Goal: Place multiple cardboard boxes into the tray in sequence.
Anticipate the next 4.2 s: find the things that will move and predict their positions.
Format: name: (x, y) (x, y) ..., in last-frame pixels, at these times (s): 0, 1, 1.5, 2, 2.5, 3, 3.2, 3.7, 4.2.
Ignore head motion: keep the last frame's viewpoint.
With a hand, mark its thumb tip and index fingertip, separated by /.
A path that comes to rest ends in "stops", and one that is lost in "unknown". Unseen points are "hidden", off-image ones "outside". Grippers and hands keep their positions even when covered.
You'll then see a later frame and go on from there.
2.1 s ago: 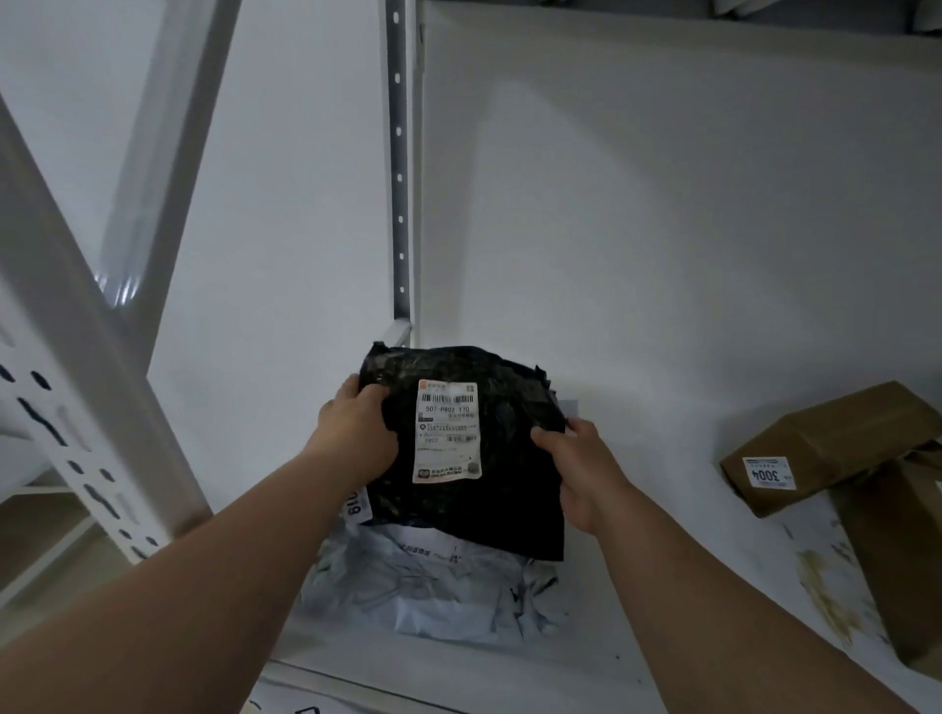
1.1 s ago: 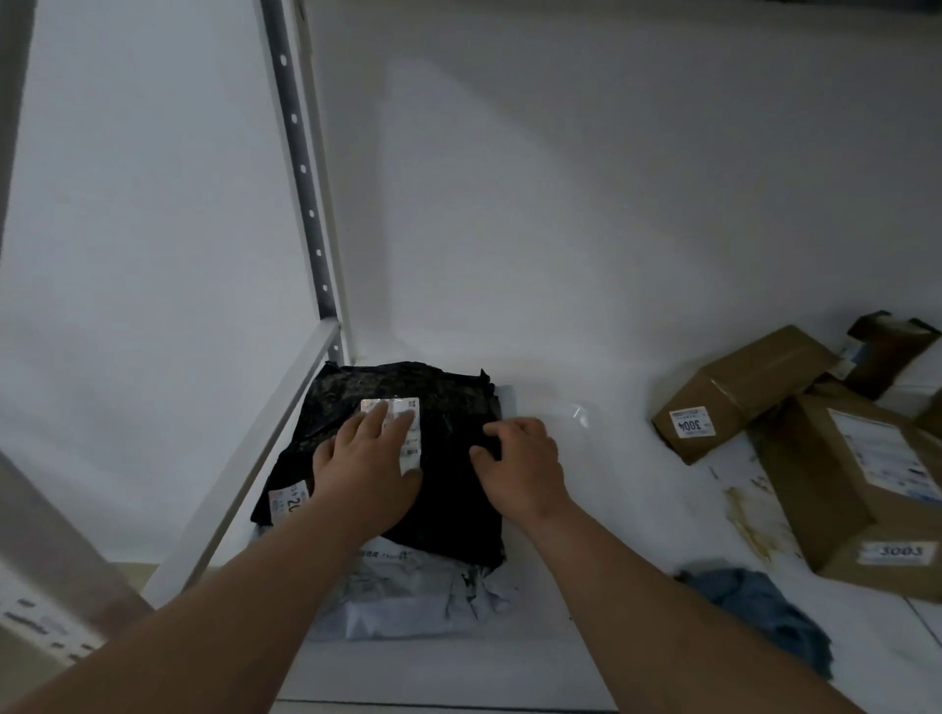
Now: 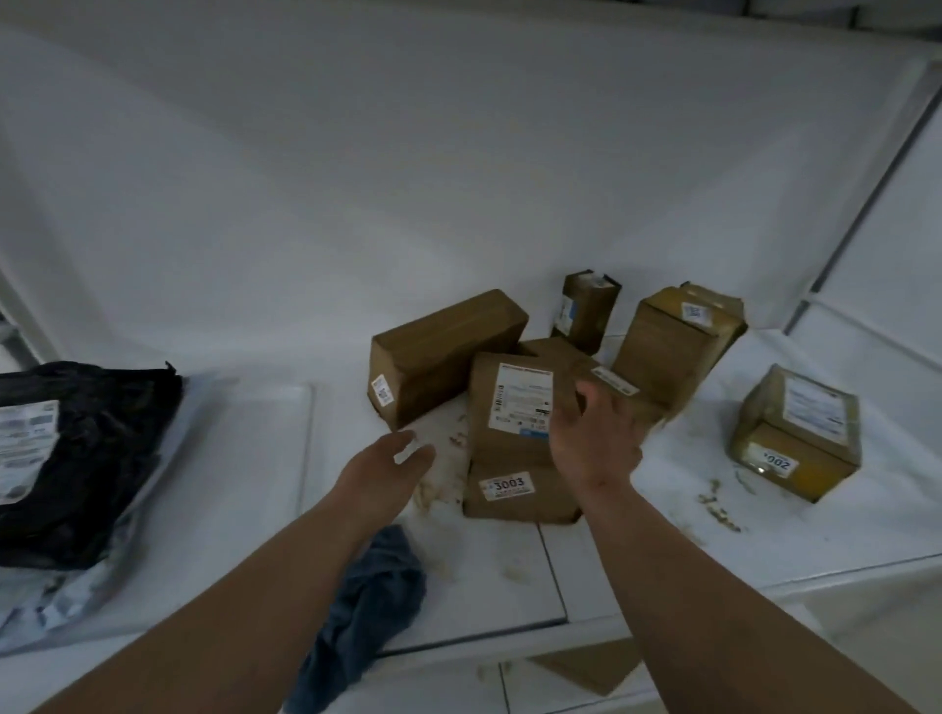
cardboard box labeled 3003: (523, 437) (487, 416) (480, 401) (515, 380) (527, 390) (550, 366) (533, 377) (537, 379) (520, 401)
left hand: (431, 439)/(411, 424) (458, 461)/(459, 464) (430, 452)/(432, 429) (537, 342)/(463, 279) (547, 333)/(545, 315) (490, 354)/(454, 344) (492, 381)/(468, 370) (476, 347)/(469, 369) (457, 392)/(469, 405)
right hand: (559, 403)/(581, 383) (498, 456)/(523, 411) (498, 480)/(559, 384) (535, 469)/(623, 362) (548, 484)/(621, 379) (598, 411)/(607, 383) (601, 404)/(576, 393) (598, 418)/(564, 391) (599, 411)/(568, 406)

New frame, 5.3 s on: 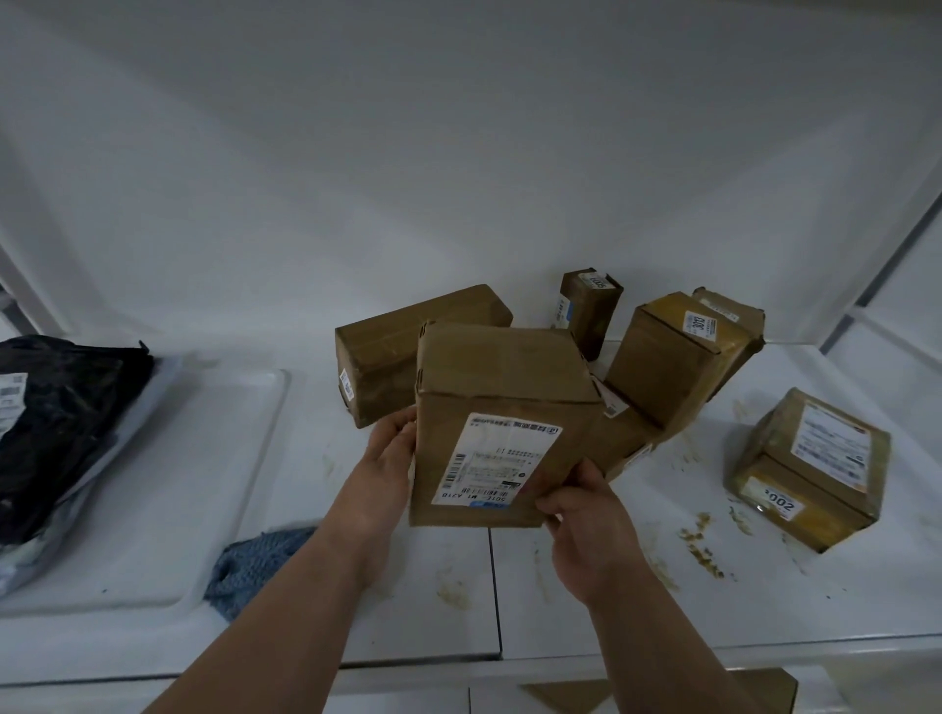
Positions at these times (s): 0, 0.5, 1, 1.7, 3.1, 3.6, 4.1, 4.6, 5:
cardboard box labeled 3003: (500, 424) (477, 442) (483, 434) (434, 448) (460, 430) (481, 425) (475, 456) (467, 443) (410, 442)
left hand: (412, 416)/(433, 407) (396, 403)/(420, 416) (390, 416)/(415, 420) (360, 447)/(392, 458) (379, 456)/(400, 421) (390, 422)/(399, 420) (390, 428)/(409, 441) (421, 445)/(396, 460) (361, 446)/(361, 439)
right hand: (542, 513)/(533, 465) (563, 440)/(546, 428) (553, 454)/(540, 437) (472, 497)/(477, 430) (538, 456)/(518, 447) (584, 406)/(535, 423) (579, 431)/(523, 430) (519, 471)/(499, 444) (462, 486)/(447, 446)

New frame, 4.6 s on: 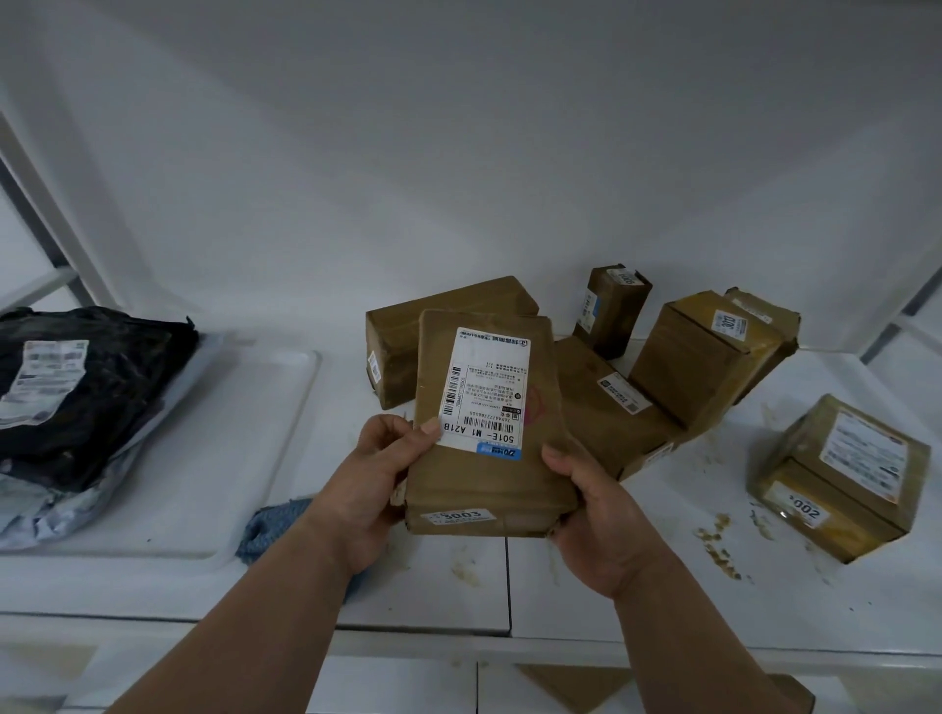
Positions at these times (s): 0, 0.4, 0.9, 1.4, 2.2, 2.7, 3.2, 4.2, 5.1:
cardboard box labeled 3003: (487, 421) (435, 416) (258, 431) (183, 405) (173, 380) (176, 383) (216, 390) (224, 388) (224, 388)
long cardboard box labeled 3004: (419, 324) (419, 324) (419, 324) (419, 324) (419, 324) (419, 324) (419, 324) (419, 324) (437, 362)
left hand: (443, 421)/(419, 435) (387, 419)/(387, 414) (196, 437)/(202, 431) (127, 402)/(134, 400) (120, 386)/(124, 368) (123, 387)/(129, 373) (152, 390)/(165, 377) (153, 341)/(166, 367) (302, 370)/(313, 352)
right hand: (537, 453)/(519, 428) (481, 462)/(468, 425) (296, 444)/(294, 424) (202, 383)/(204, 392) (189, 391)/(198, 376) (186, 385)/(235, 397) (210, 386)/(274, 407) (319, 361)/(314, 350) (434, 359)/(503, 380)

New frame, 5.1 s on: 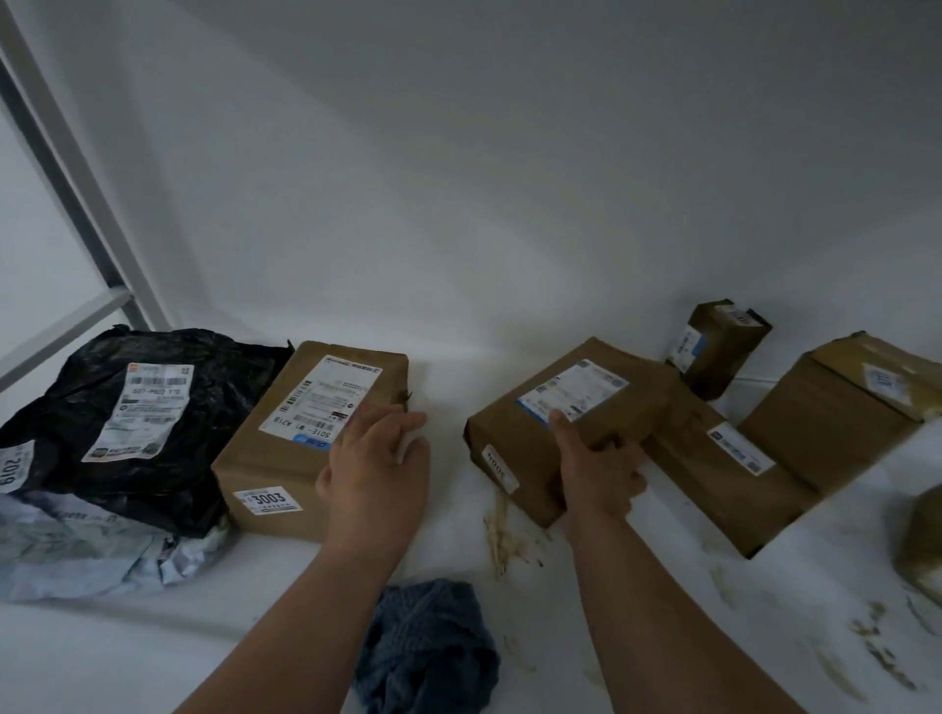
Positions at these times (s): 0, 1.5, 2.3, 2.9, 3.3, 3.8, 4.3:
long cardboard box labeled 3004: (567, 424) (594, 452) (592, 474) (580, 516) (574, 527) (586, 517) (558, 507)
left hand: (419, 434)/(430, 412) (578, 501)/(555, 455) (556, 529)/(568, 479) (564, 549)/(573, 417) (570, 496)/(579, 434) (604, 485)/(572, 363) (553, 477)/(487, 424)
right hand: (549, 414)/(618, 436) (636, 508)/(587, 477) (653, 501)/(588, 490) (647, 549)/(606, 513) (633, 552)/(601, 515) (647, 524)/(612, 495) (627, 534)/(600, 511)

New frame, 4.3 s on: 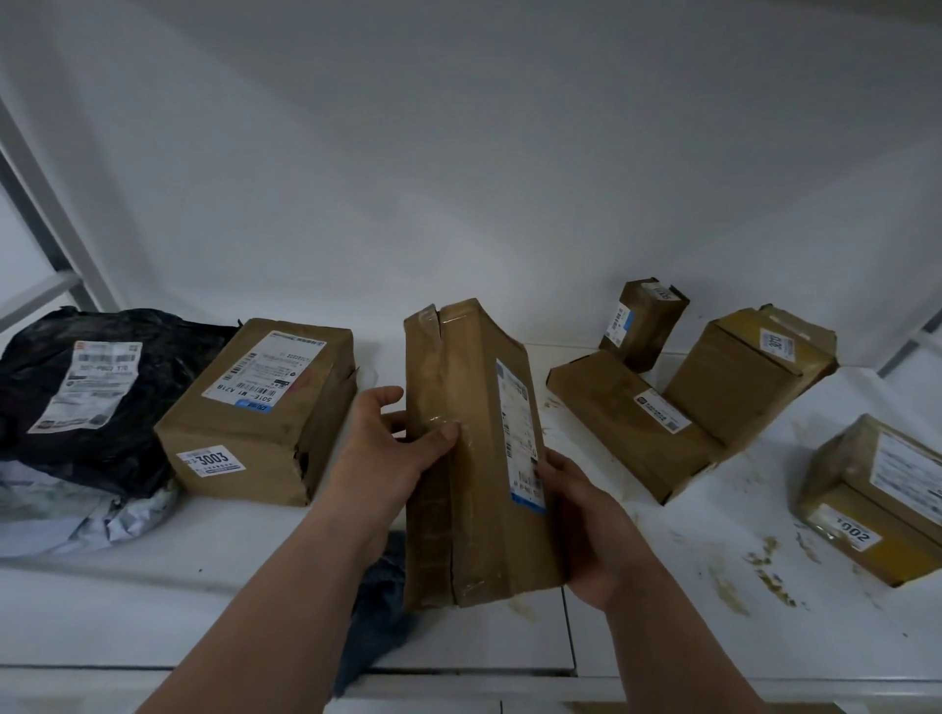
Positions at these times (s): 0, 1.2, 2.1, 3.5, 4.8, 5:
long cardboard box labeled 3004: (480, 456) (507, 441) (532, 398) (523, 408) (517, 419) (523, 404)
left hand: (460, 418)/(408, 379) (451, 408)/(459, 393) (466, 445)/(464, 403) (501, 395)/(479, 371) (465, 433)/(478, 381) (471, 443)/(454, 386)
right hand: (532, 471)/(515, 457) (565, 439)/(522, 430) (552, 467)/(555, 411) (548, 444)/(544, 409) (558, 443)/(535, 411) (551, 447)/(563, 400)

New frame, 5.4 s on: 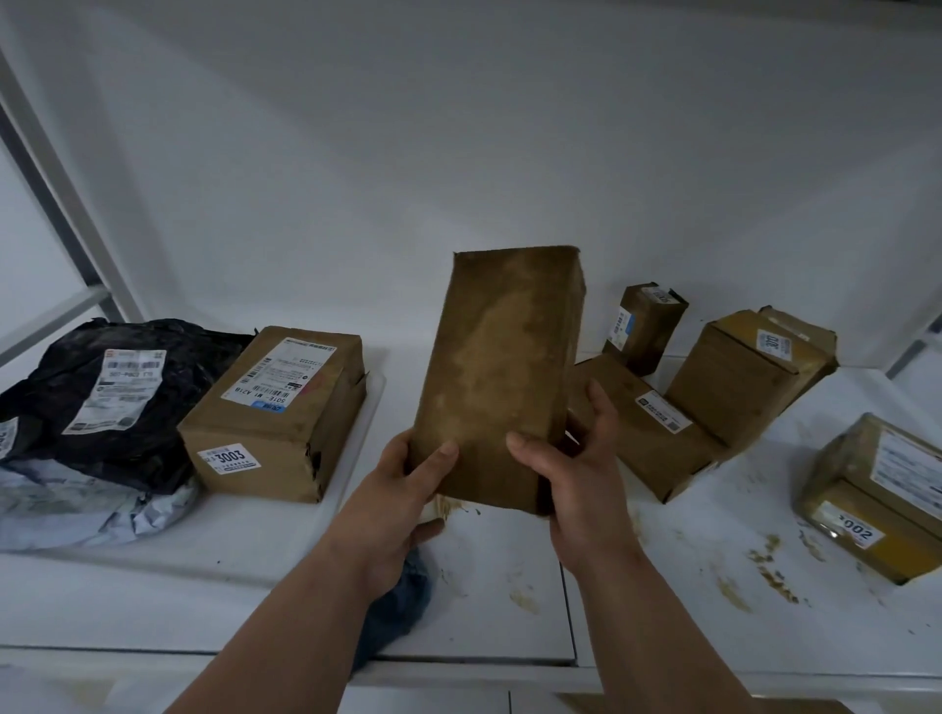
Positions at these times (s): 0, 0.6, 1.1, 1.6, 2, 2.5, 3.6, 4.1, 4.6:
long cardboard box labeled 3004: (500, 380) (483, 386) (490, 460) (475, 455) (467, 443) (394, 370) (313, 364) (306, 363) (267, 355)
left hand: (456, 439)/(439, 426) (432, 471)/(420, 405) (390, 457)/(403, 400) (419, 410)/(426, 398) (420, 414)/(428, 405) (317, 359)/(315, 348) (166, 344)/(194, 346) (156, 334)/(128, 313) (360, 363)/(371, 374)
right hand: (505, 432)/(585, 373) (513, 485)/(525, 394) (576, 413)/(507, 416) (533, 454)/(513, 420) (520, 433)/(503, 416) (405, 408)/(416, 372) (235, 362)/(265, 340) (275, 364)/(283, 339) (457, 446)/(444, 431)

